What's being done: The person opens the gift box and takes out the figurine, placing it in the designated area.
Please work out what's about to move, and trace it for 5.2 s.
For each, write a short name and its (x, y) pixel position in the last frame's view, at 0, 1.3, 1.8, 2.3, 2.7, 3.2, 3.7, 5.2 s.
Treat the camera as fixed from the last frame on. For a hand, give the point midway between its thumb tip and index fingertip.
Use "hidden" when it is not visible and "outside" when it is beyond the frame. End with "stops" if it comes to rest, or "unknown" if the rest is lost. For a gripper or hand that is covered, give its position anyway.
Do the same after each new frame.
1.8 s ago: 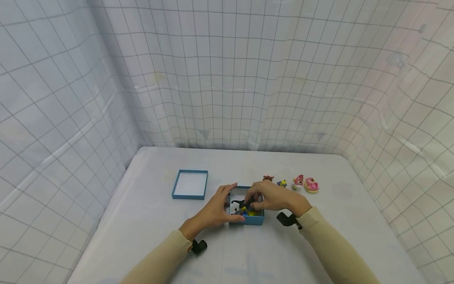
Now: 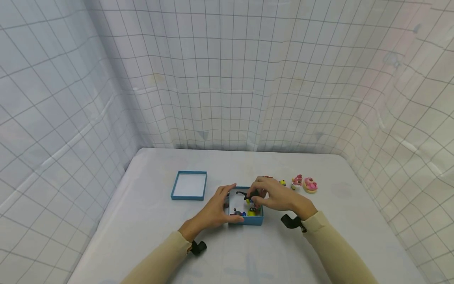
black and yellow cat figurine: (250, 196) (262, 189) (267, 189) (268, 191) (269, 194) (269, 196) (269, 200) (267, 199)
right hand: (243, 199) (253, 188) (258, 188) (261, 189) (261, 191) stops

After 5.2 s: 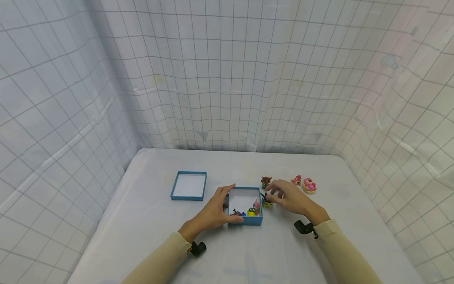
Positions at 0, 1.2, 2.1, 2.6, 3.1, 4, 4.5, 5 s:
right hand: (259, 194) (242, 198) (231, 206) (229, 212) (227, 213) (230, 210) (230, 207) (229, 205)

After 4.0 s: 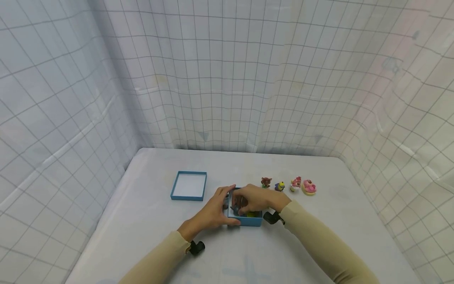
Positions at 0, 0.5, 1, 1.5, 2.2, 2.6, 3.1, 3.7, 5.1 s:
small blue-gray figurine: (236, 209) (236, 206) (236, 205) (238, 203) (240, 201) (242, 199) (245, 198) (248, 196) (263, 190)
right hand: (229, 211) (229, 207) (229, 205) (229, 203) (231, 200) (232, 199) (234, 198) (238, 197) (252, 191)

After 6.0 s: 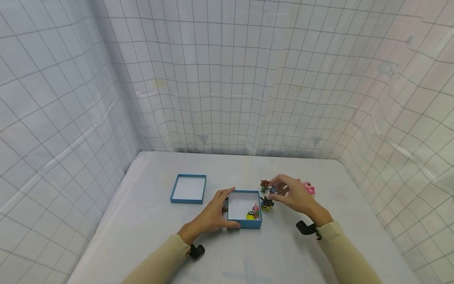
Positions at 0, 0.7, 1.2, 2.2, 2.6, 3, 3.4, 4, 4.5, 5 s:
small blue-gray figurine: (273, 190) (279, 191) (285, 197) (280, 203) stops
right hand: (262, 192) (269, 195) (274, 200) (271, 205) (271, 206) (271, 207) (271, 206) (274, 203) (273, 199) (268, 199)

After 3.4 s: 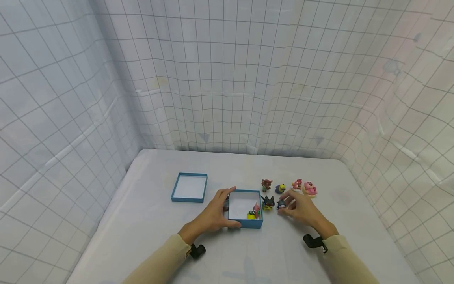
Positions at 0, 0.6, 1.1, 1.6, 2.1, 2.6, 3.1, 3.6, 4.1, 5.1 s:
right hand: (272, 206) (275, 203) (274, 199) (269, 199) (262, 200) (254, 203) (246, 207) (244, 210) (243, 213) (240, 212)

